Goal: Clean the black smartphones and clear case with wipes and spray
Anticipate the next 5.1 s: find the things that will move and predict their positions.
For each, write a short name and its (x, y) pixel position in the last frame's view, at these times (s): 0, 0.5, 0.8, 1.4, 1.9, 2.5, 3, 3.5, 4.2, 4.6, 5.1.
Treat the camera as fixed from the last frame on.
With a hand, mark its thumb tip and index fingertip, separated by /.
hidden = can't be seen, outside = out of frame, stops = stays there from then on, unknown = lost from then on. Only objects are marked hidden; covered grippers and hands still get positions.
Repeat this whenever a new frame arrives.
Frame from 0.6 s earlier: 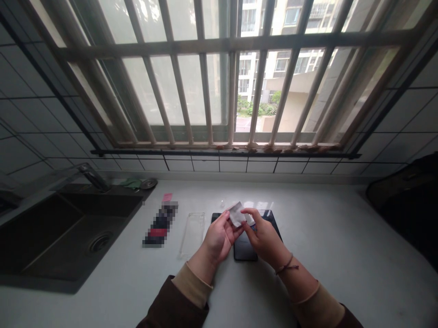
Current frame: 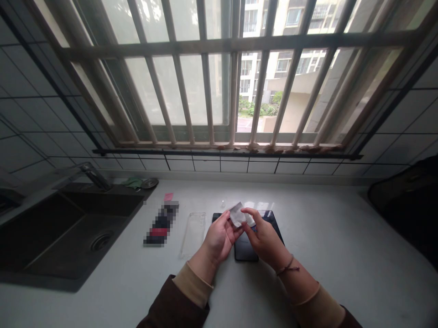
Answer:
grey cleaning wipe: (236, 215) (237, 216) (237, 216) (241, 229) (241, 230) (239, 225) (245, 225) (245, 226) (249, 225) stops
small spray bottle: (250, 220) (251, 222) (252, 219) (261, 199) (241, 192) stops
clear phone case: (193, 235) (193, 235) (193, 235) (193, 235) (193, 235) (193, 235) (193, 235) (195, 230) (197, 223) (218, 219) (230, 227)
left hand: (230, 212)/(237, 207) (230, 212)/(237, 207) (230, 211)/(237, 206) (234, 215)/(245, 219) (233, 214)/(245, 221) (232, 215)/(240, 215) (237, 216)/(247, 214) (204, 208)/(199, 206) (189, 215)/(190, 216) (212, 208)/(215, 207) (222, 207)/(235, 203)
right hand: (245, 224)/(242, 212) (245, 225)/(242, 216) (246, 222)/(245, 209) (254, 198)/(258, 198) (236, 196)/(240, 194) (245, 195)/(249, 189) (260, 213)/(241, 215) (257, 214)/(241, 216) (256, 219)/(249, 215) stops

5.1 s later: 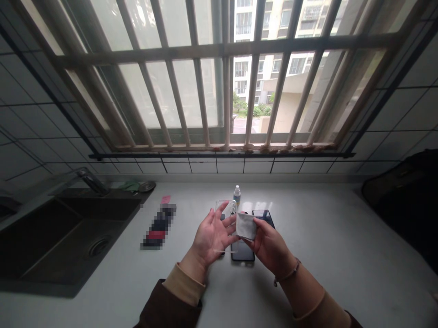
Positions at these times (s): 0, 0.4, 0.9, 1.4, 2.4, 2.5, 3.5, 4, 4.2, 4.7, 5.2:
grey cleaning wipe: (246, 226) (259, 214) (237, 221) (237, 220) (229, 249) (233, 246) (228, 241) (248, 228) (258, 213) (235, 225) (239, 230)
clear phone case: (225, 228) (240, 242) (242, 253) (241, 253) (227, 228) (228, 229) (227, 232) (230, 231) (238, 239) (227, 232) (222, 228)
left hand: (217, 208)/(230, 204) (229, 215)/(245, 219) (234, 219)/(250, 217) (233, 218)/(248, 216) (217, 209)/(230, 209) (219, 209)/(232, 210) (219, 210)/(232, 211) (221, 210)/(234, 210) (228, 213)/(243, 215) (219, 212)/(234, 211) (214, 209)/(228, 209)
right hand: (252, 218)/(242, 214) (263, 212)/(256, 207) (241, 228)/(233, 217) (237, 232)/(229, 220) (234, 250)/(230, 258) (239, 240)/(234, 251) (235, 247)/(223, 244) (254, 215)/(245, 222) (263, 214)/(254, 211) (240, 235)/(232, 233) (248, 228)/(247, 240)

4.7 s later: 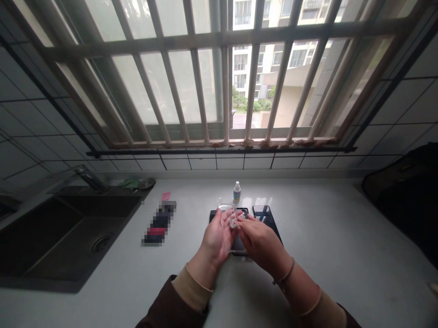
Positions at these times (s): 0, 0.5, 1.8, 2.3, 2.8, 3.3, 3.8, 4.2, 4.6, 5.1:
grey cleaning wipe: (235, 221) (240, 226) (250, 211) (238, 224) (243, 223) (246, 222) (249, 223) (250, 219) (247, 218) (235, 237)
clear phone case: (228, 228) (222, 224) (237, 236) (223, 222) (212, 212) (222, 213) (216, 217) (241, 248) (240, 253) (235, 250)
left hand: (219, 209)/(234, 207) (214, 205)/(229, 205) (230, 210)/(248, 217) (213, 208)/(225, 207) (197, 202)/(211, 197) (219, 207)/(213, 197) (203, 201)/(216, 201) (237, 216)/(257, 237) (239, 218)/(257, 245) (232, 214)/(253, 234)
right hand: (241, 231)/(233, 229) (249, 224)/(248, 236) (256, 214)/(248, 208) (243, 227)/(233, 220) unknown

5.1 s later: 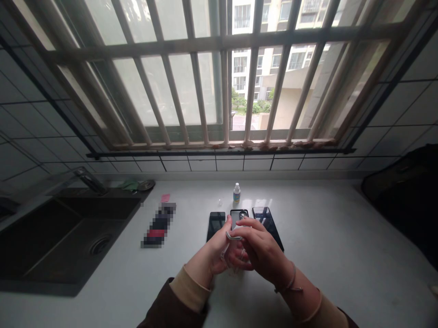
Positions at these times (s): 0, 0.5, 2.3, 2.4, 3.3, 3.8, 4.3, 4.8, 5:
grey cleaning wipe: (235, 239) (222, 256) (242, 231) (241, 231) (245, 229) (240, 236) (237, 239) (232, 238) (231, 241)
clear phone case: (235, 252) (226, 247) (194, 222) (192, 224) (191, 234) (187, 234) stops
left hand: (232, 216)/(253, 235) (231, 211)/(248, 232) (190, 210)/(194, 212) (188, 211)/(191, 214) (184, 218)/(183, 219) (226, 231)/(219, 220) (223, 228)/(212, 217) (223, 223)/(209, 213) (225, 223)/(211, 213)
right hand: (242, 241)/(232, 237) (232, 260)/(221, 262) (248, 223)/(234, 225) (248, 222)/(235, 225) (252, 221)/(241, 226) (242, 223)/(243, 235) (238, 227)/(240, 239) (235, 227)/(229, 231) (233, 227)/(228, 231)

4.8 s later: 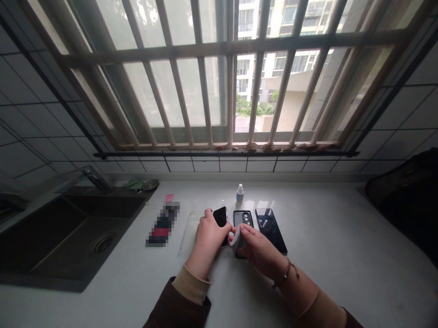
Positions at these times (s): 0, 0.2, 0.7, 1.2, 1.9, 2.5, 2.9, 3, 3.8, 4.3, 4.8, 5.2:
grey cleaning wipe: (236, 238) (236, 240) (241, 242) (261, 218) (254, 219) (264, 215) (243, 220) (239, 224) (246, 228) (246, 229) (254, 223) (260, 218)
black smartphone with light edges: (220, 223) (223, 222) (226, 220) (252, 240) (242, 232) (251, 225) (240, 224) (236, 221) (218, 205) (235, 211) (224, 212) (264, 224)
left hand: (227, 224)/(212, 213) (229, 223)/(214, 213) (236, 221)/(222, 209) (252, 260)/(251, 233) (245, 242)/(241, 229) (253, 235)/(245, 229) (237, 215)/(244, 220) (233, 215)/(242, 219) (209, 206)/(210, 200) (219, 207)/(221, 207) (213, 205)/(216, 209) (231, 209)/(254, 228)
right hand: (239, 226)/(233, 231) (238, 227)/(232, 231) (243, 227)/(238, 234) (267, 206)/(261, 212) (260, 214)/(250, 215) (271, 210)/(262, 212) (250, 226)/(240, 216) (247, 231)/(236, 220) (254, 219)/(246, 223) (250, 218)/(241, 217) unknown

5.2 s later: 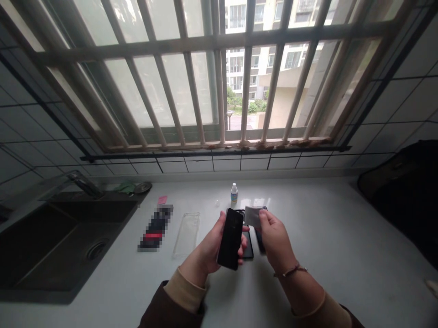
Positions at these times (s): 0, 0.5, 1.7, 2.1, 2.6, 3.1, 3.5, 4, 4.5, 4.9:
grey cleaning wipe: (253, 218) (238, 221) (243, 215) (229, 234) (227, 262) (233, 223) (227, 251) (237, 234) (232, 240) (234, 236)
black smartphone with light edges: (231, 239) (232, 249) (240, 245) (234, 243) (222, 230) (231, 247) (221, 230) (220, 230) (216, 229) (219, 231)
left hand: (223, 210)/(247, 228) (226, 216)/(246, 243) (232, 216)/(256, 229) (227, 215)/(246, 222) (211, 210)/(232, 218) (229, 218)/(243, 224) (215, 212)/(232, 218) (216, 210)/(224, 215) (227, 221)/(220, 215) (237, 226)/(229, 223)
right hand: (260, 209)/(252, 213) (246, 225)/(235, 220) (252, 218)/(245, 209) (235, 241)/(221, 233) (232, 250)/(219, 253) (240, 229)/(231, 221) (234, 252)/(220, 250) (243, 220)/(233, 225) (238, 226)/(227, 228) (238, 223)/(231, 227)

